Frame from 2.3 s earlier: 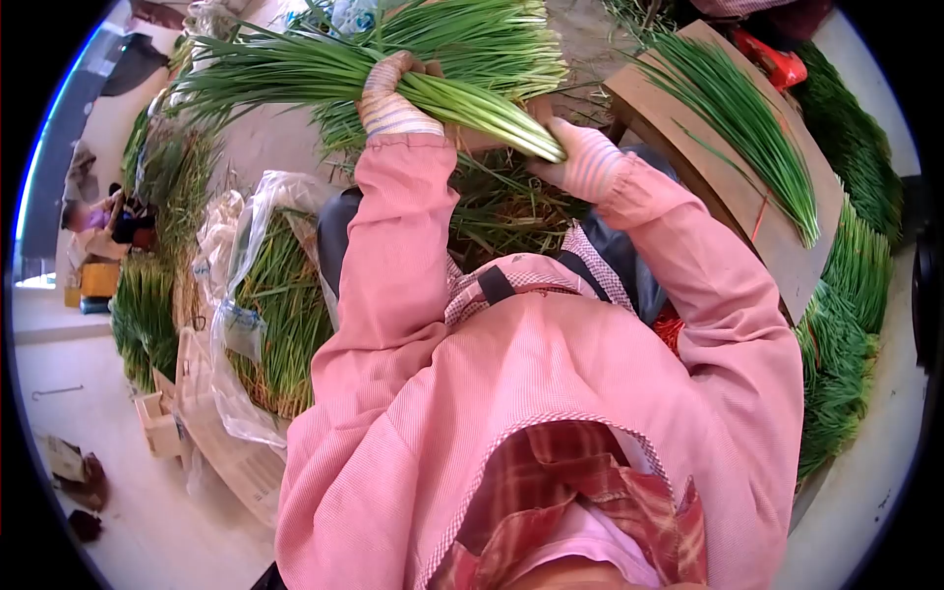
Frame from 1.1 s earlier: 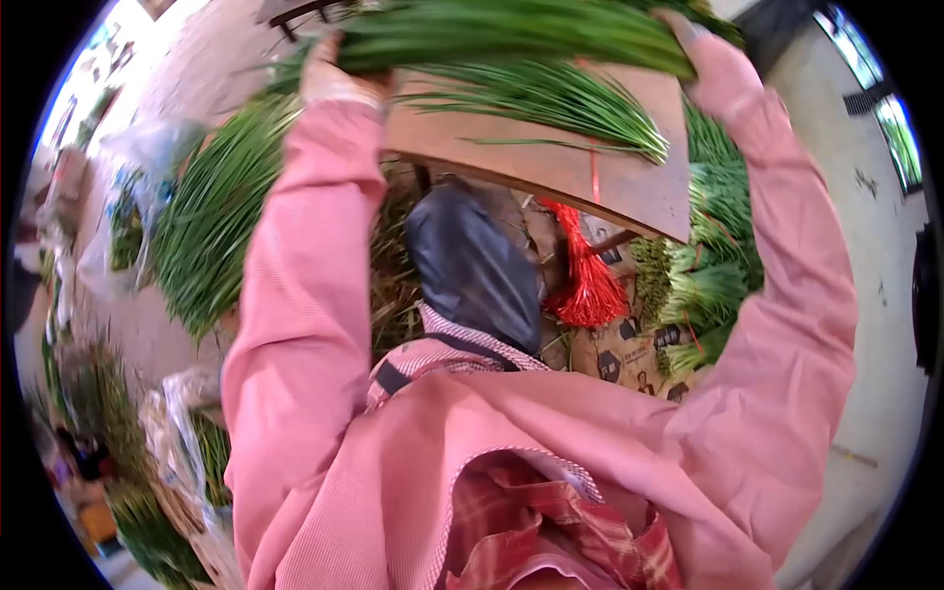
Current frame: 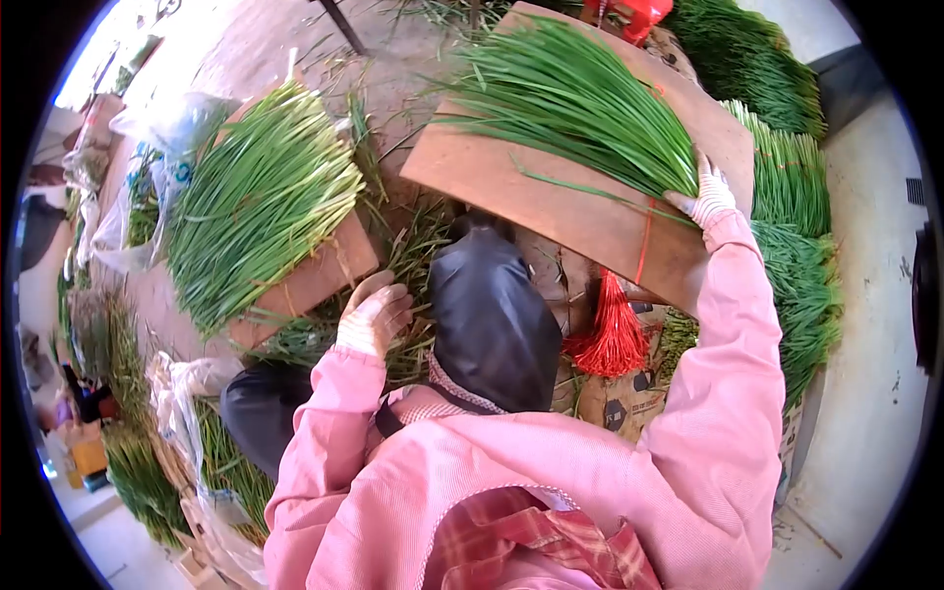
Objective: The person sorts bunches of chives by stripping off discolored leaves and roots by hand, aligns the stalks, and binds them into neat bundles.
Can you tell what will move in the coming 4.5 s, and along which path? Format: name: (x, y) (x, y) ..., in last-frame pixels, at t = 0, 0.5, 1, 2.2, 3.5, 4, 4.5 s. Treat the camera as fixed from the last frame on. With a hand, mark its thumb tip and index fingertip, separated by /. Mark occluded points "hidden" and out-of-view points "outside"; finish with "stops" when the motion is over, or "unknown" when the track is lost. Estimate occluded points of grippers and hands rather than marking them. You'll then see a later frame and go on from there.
left hand: (386, 291)/(387, 275) (343, 325)/(345, 308) (271, 317)/(265, 311) (267, 335)/(260, 331) (317, 330)/(307, 319) (256, 344)/(247, 346) (254, 350)/(243, 347)
right hand: (671, 200)/(699, 146) (418, 197)/(411, 180) (347, 234)/(334, 206) (683, 167)/(687, 131) (749, 203)/(749, 182) (350, 237)/(332, 214) (336, 224)/(338, 204)

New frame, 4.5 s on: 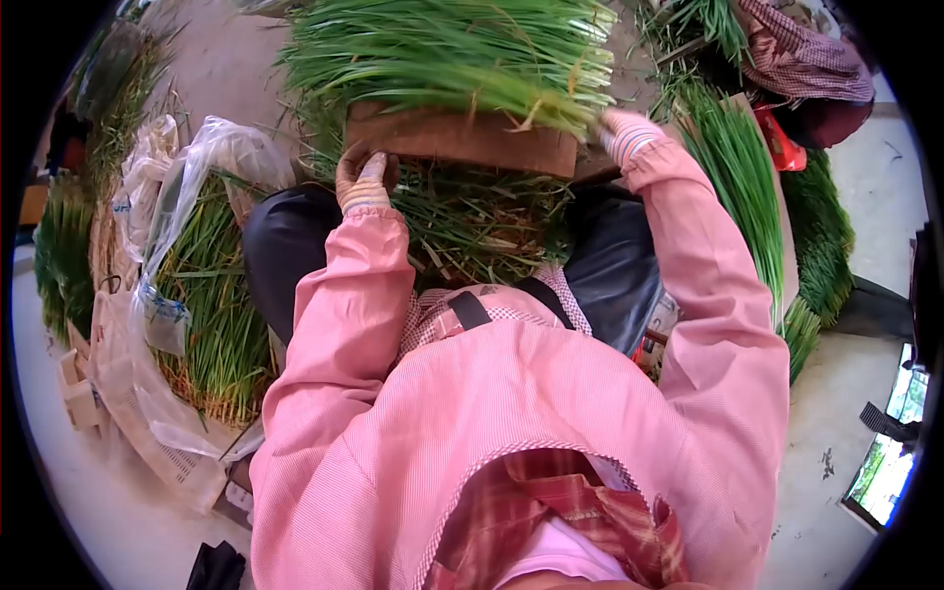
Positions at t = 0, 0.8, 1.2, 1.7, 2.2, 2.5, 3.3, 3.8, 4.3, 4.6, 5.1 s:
small handful of chive stalks: (479, 88) (547, 66) (466, 130) (425, 148) (351, 135) (387, 106) (447, 106) (458, 116) (436, 118) (434, 142) (462, 144)
yellowed chive leaf: hidden hidden hidden (488, 117) (573, 103) hidden hidden hidden hidden hidden hidden
left hand: (378, 155)/(360, 144) (462, 196)/(464, 183) (476, 148)/(482, 140) (433, 164)/(434, 158) (334, 110)/(350, 107) (373, 81)/(388, 87) (440, 141)/(433, 131) (485, 197)/(467, 190) (431, 225)/(432, 213) (413, 247)/(414, 235) (443, 245)/(433, 229)
right hand: (597, 125)/(605, 113) (595, 160)/(578, 165) (515, 262)/(499, 239) (485, 182)/(479, 170) (527, 191)/(520, 186) (525, 203)/(527, 176) (494, 225)/(480, 218) (497, 226)/(483, 222) (478, 218)/(488, 164) (438, 228)/(433, 173) (474, 195)/(466, 185)

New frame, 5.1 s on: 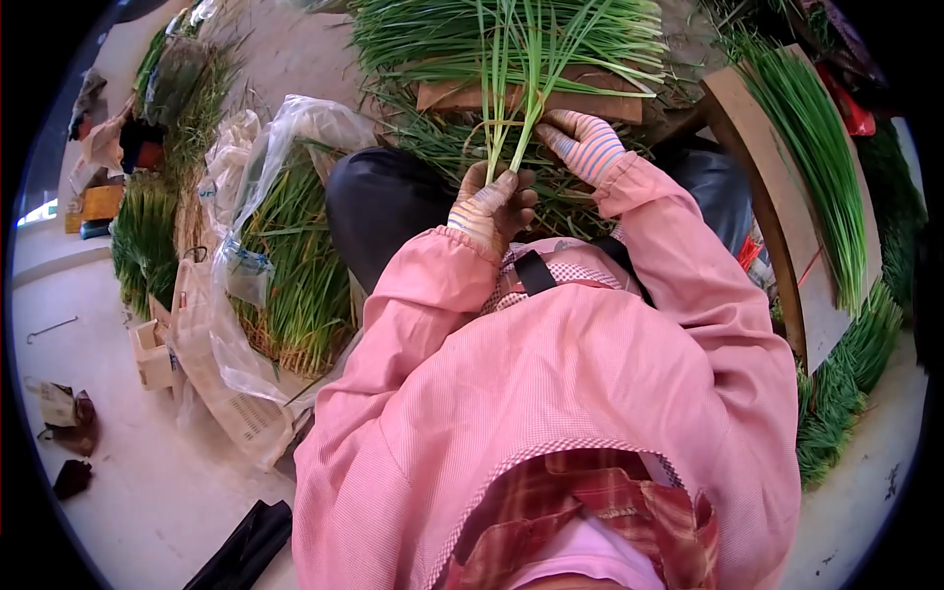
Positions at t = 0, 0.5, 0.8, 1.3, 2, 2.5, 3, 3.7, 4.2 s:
small handful of chive stalks: (516, 81) (508, 78) (489, 76) (520, 90) (502, 93) (539, 94) (550, 99) (514, 121) (410, 123)
dry brown chive leaf: hidden hidden (459, 125) (503, 99) hidden hidden hidden hidden hidden
left hand: (508, 175)/(500, 163) (496, 171)/(490, 170) (492, 171)/(486, 171) (512, 183)/(504, 179) (513, 178)/(499, 160) (539, 198)/(527, 183) (547, 194)/(543, 182) (527, 169)/(525, 161) (436, 106)/(449, 111)
right hand: (537, 130)/(530, 124) (566, 85)/(567, 78) (637, 55)/(628, 47) (541, 71)/(539, 67) (505, 170)/(524, 159) (572, 158)/(561, 163) (572, 158)/(565, 164) (587, 145)/(578, 153) (570, 189)/(572, 172)

